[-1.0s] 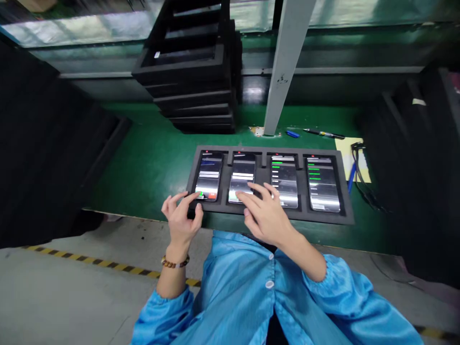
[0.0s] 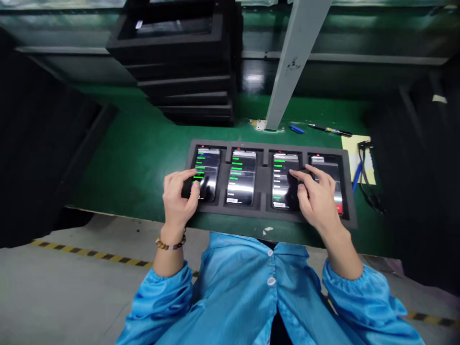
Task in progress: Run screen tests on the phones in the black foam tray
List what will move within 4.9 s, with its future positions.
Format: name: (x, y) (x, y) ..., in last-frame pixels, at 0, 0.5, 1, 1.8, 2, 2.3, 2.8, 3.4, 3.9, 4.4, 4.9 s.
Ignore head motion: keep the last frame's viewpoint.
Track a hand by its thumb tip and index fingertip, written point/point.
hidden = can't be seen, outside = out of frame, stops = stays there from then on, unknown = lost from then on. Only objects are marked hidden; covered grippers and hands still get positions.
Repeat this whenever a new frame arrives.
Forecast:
left hand: (197, 183)/(199, 174) (183, 188)/(192, 180) (201, 184)/(199, 168) (221, 157)/(213, 137) (221, 156)/(215, 139) (218, 160)/(219, 145) (217, 162)/(213, 142) (252, 162)/(256, 137) (253, 162)/(262, 147) (253, 165)/(258, 141) (195, 172)/(197, 165)
right hand: (304, 186)/(293, 174) (263, 198)/(249, 186) (334, 192)/(335, 173) (335, 177)/(334, 169) (333, 176)/(336, 171) (339, 177)/(334, 175) (327, 180)/(327, 170) (290, 173)/(291, 164) (281, 176)/(285, 165) (291, 174)/(291, 167) (348, 193)/(334, 182)

